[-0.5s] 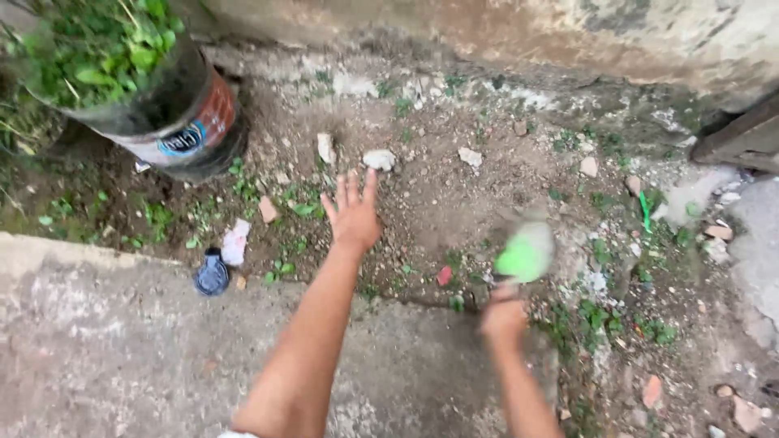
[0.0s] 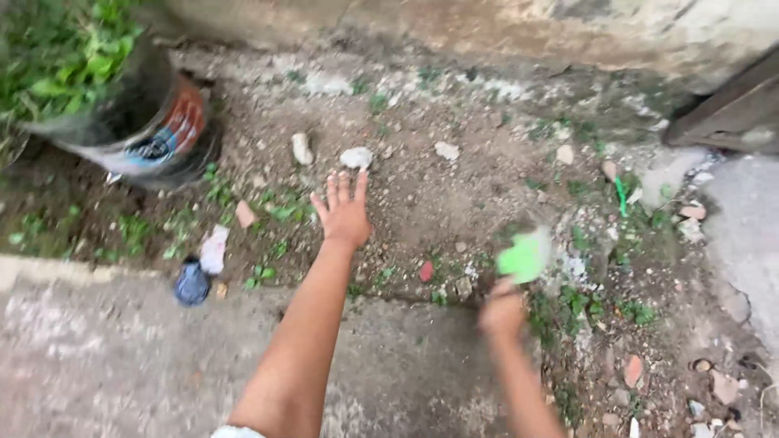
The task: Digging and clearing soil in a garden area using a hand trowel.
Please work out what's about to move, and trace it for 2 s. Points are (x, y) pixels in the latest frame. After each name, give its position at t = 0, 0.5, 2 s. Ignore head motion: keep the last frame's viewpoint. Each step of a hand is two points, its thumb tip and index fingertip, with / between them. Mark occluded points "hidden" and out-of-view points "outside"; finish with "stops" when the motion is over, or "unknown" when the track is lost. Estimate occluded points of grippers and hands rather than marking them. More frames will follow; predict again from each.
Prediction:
green hand trowel: (521, 260) (487, 274) (698, 371)
left hand: (366, 220)/(365, 167) (384, 216)/(388, 163) (318, 231)/(352, 167)
right hand: (468, 295)/(469, 298) (470, 299)/(462, 303) (682, 397)/(690, 433)

